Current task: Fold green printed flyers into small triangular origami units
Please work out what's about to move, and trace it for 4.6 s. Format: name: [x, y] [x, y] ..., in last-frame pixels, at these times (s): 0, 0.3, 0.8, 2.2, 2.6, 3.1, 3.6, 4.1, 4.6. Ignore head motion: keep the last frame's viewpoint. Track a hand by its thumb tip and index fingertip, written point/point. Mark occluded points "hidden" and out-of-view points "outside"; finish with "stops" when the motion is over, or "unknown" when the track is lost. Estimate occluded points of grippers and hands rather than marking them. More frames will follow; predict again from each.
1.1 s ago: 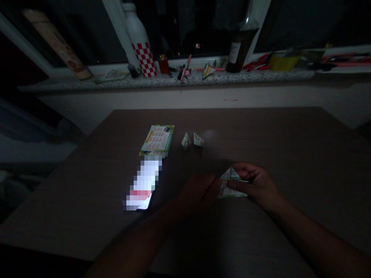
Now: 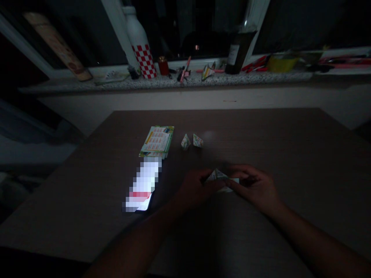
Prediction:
green and white folded flyer: [221, 181] [217, 179] [218, 182] [225, 184] [223, 184] [221, 184] [221, 185] [222, 185] [224, 190]
left hand: [225, 182]/[222, 182] [219, 176]/[217, 179] [220, 179]/[218, 185] [223, 182]/[221, 167] [206, 188]/[218, 171] [215, 192]/[218, 181] [217, 196]/[218, 183] [214, 192]/[217, 183] [223, 203]/[223, 185]
right hand: [227, 180]/[228, 170] [232, 180]/[228, 175] [229, 180]/[226, 181] [230, 183]/[226, 179] [226, 175]/[217, 168] [231, 197]/[223, 188] [232, 196]/[221, 188] [233, 190]/[221, 186] [234, 182]/[227, 180]

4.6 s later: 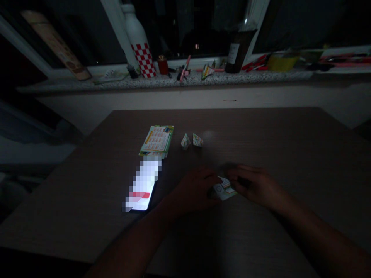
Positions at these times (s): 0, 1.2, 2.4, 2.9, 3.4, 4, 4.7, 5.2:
green and white folded flyer: [224, 189] [221, 183] [220, 180] [220, 179] [219, 178] [218, 178] [223, 183] [227, 184]
left hand: [223, 203]/[223, 185] [215, 196]/[222, 188] [215, 182]/[215, 183] [215, 181]/[215, 183] [216, 183]/[217, 186] [218, 188]/[219, 185] [218, 185]/[220, 186] [215, 190]/[220, 188]
right hand: [234, 181]/[227, 179] [231, 193]/[221, 190] [226, 182]/[218, 181] [226, 183]/[221, 185] [225, 188]/[220, 187] [224, 183]/[220, 183] [229, 185]/[224, 184] [232, 189]/[234, 190]

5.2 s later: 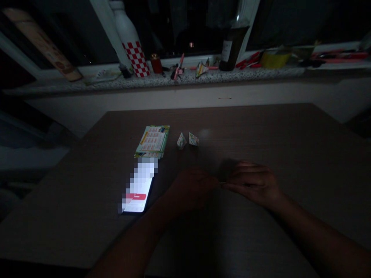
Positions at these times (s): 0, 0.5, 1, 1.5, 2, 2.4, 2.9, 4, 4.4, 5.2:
green and white folded flyer: [222, 183] [221, 181] [219, 184] [219, 178] [221, 179] [218, 185] [216, 195] [219, 192] [220, 192] [220, 198]
left hand: [210, 189]/[216, 187] [215, 185]/[218, 179] [217, 186]/[216, 186] [207, 178]/[204, 178] [212, 183]/[210, 175] [216, 187]/[217, 185] [221, 186]/[217, 192] [219, 186]/[218, 190] [218, 188]/[220, 192] [221, 189]/[221, 194]
right hand: [227, 188]/[229, 189] [229, 186]/[225, 186] [228, 189]/[222, 187] [236, 179]/[232, 181] [231, 181]/[228, 182] [227, 183]/[226, 185] [226, 186]/[223, 191] [223, 187]/[222, 191] [223, 187]/[224, 190] [224, 188]/[227, 191]

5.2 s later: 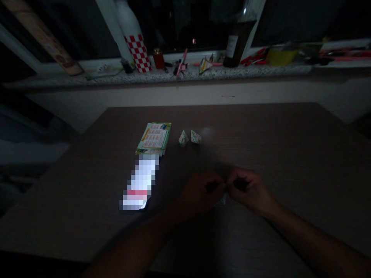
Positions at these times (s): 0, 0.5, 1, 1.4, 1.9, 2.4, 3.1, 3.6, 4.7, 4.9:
green and white folded flyer: [223, 197] [224, 201] [223, 198] [224, 200] [223, 198] [227, 183] [232, 171] [237, 172] [220, 164] [223, 166]
left hand: [224, 188]/[224, 193] [226, 192]/[225, 197] [225, 188]/[224, 194] [225, 190]/[224, 196] [224, 187]/[223, 193] [223, 182]/[222, 184] [215, 184]/[220, 176] [222, 186]/[223, 186] [219, 181]/[216, 191] [221, 184]/[221, 190]
right hand: [227, 187]/[230, 190] [230, 186]/[233, 194] [228, 188]/[233, 191] [228, 186]/[232, 192] [229, 191]/[232, 191] [233, 176]/[239, 179] [228, 173]/[226, 179] [223, 179]/[228, 190] [225, 183]/[225, 187] [224, 183]/[229, 188]

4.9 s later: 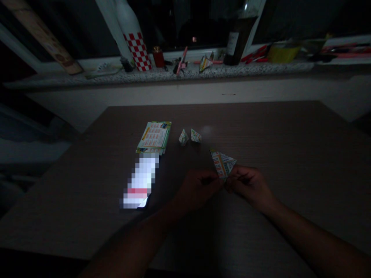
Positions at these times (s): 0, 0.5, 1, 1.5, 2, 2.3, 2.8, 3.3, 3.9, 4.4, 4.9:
green and white folded flyer: [223, 164] [223, 167] [222, 168] [223, 167] [220, 167] [219, 167] [219, 165] [223, 169] [222, 173] [217, 167] [221, 171]
left hand: [222, 182]/[221, 189] [224, 184]/[222, 192] [223, 184]/[222, 193] [224, 183]/[221, 193] [224, 183]/[221, 193] [223, 183]/[220, 192] [224, 181]/[223, 192] [229, 189]/[228, 198] [215, 169]/[214, 160] [212, 168]/[211, 158] [214, 172]/[218, 165]
right hand: [224, 181]/[229, 187] [224, 184]/[229, 183] [225, 187]/[230, 187] [225, 186]/[231, 185] [223, 189]/[229, 187] [223, 190]/[229, 187] [223, 188]/[227, 186] [228, 182]/[231, 191] [229, 177]/[231, 188] [226, 173]/[231, 185] [224, 172]/[228, 181]

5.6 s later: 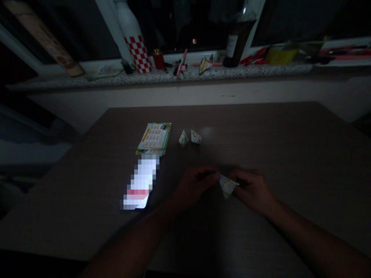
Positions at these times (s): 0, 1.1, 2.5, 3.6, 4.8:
green and white folded flyer: [227, 185] [220, 167] [221, 169] [220, 180] [218, 183]
left hand: [220, 176]/[222, 173] [216, 168]/[214, 172] [216, 177]/[214, 176] [219, 176]/[218, 174] [216, 174]/[215, 177]
right hand: [226, 182]/[228, 187] [231, 169]/[229, 160] [222, 178]/[225, 173] [221, 183]/[223, 173] [221, 181]/[219, 182]

